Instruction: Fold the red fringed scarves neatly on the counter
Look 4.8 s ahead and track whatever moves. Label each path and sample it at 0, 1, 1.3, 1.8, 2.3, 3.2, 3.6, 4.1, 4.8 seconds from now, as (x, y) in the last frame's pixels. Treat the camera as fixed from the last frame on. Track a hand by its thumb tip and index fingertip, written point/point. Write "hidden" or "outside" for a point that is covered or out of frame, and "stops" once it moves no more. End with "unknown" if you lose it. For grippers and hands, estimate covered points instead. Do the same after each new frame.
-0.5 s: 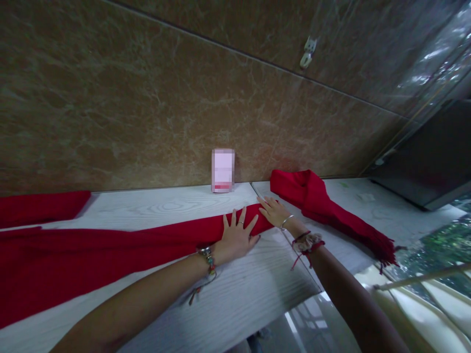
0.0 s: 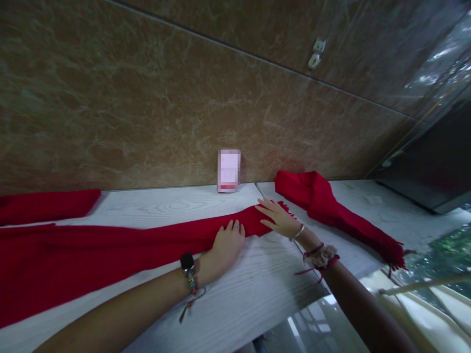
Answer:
red fringed scarf: (144, 248) (144, 249) (144, 249) (146, 247) (147, 247) (135, 247) (130, 251) (126, 255) (123, 257)
left hand: (236, 234)/(242, 226) (239, 244)/(247, 232) (245, 238)/(241, 218) (254, 237)/(251, 219) (250, 236)/(251, 219) (166, 245)/(177, 233) (113, 245)/(126, 247) (100, 262)/(128, 259) (156, 288)/(171, 255)
right hand: (259, 221)/(252, 209) (263, 230)/(255, 219) (262, 222)/(258, 209) unknown

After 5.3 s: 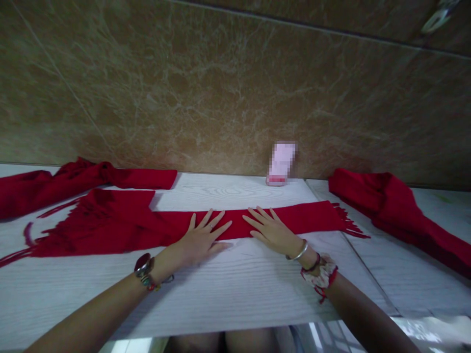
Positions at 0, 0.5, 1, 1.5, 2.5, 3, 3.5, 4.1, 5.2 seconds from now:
red fringed scarf: (199, 226) (198, 227) (198, 226) (199, 226) (240, 213) (272, 214) (248, 216) (244, 220) (241, 222)
left hand: (228, 243)/(231, 223) (233, 244)/(235, 224) (229, 245)/(232, 225) (236, 222)/(238, 222) (274, 198)/(270, 199) (338, 182)/(338, 187) (317, 230)/(316, 198) (295, 233)/(314, 218) (315, 247)/(318, 229)
right hand: (250, 233)/(242, 217) (248, 232)/(241, 215) (319, 211)/(312, 202) (256, 239)/(249, 229) (280, 220)/(269, 211) (362, 208)/(344, 197) (348, 220)/(333, 209) (345, 225)/(330, 206) (330, 206)/(320, 197)

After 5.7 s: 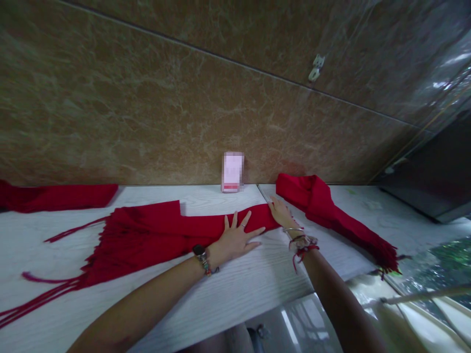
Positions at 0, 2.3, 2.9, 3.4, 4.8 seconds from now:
red fringed scarf: (195, 232) (163, 238) (138, 246) (126, 253) (137, 251)
left hand: (262, 245)/(264, 229) outside (18, 237)/(41, 212) outside (168, 245)/(180, 228)
right hand: (270, 202)/(268, 198) (199, 234)/(189, 225) (200, 235)/(188, 229) (201, 235)/(186, 233) (197, 246)/(190, 231)

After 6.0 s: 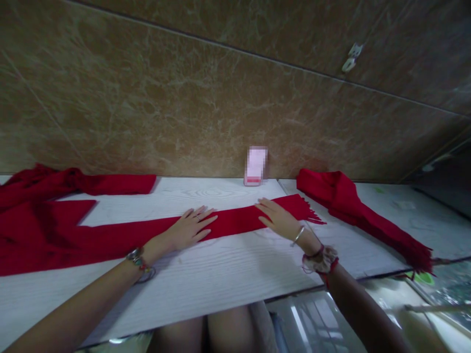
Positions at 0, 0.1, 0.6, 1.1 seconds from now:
red fringed scarf: (173, 232) (173, 233) (176, 232) (184, 229)
left hand: (209, 231)/(217, 220) (209, 229)/(216, 219) (221, 217)/(221, 215) (233, 211)/(232, 211)
right hand: (260, 217)/(254, 207) (242, 232)/(236, 221) (234, 229)/(225, 224) (239, 225)/(233, 221)

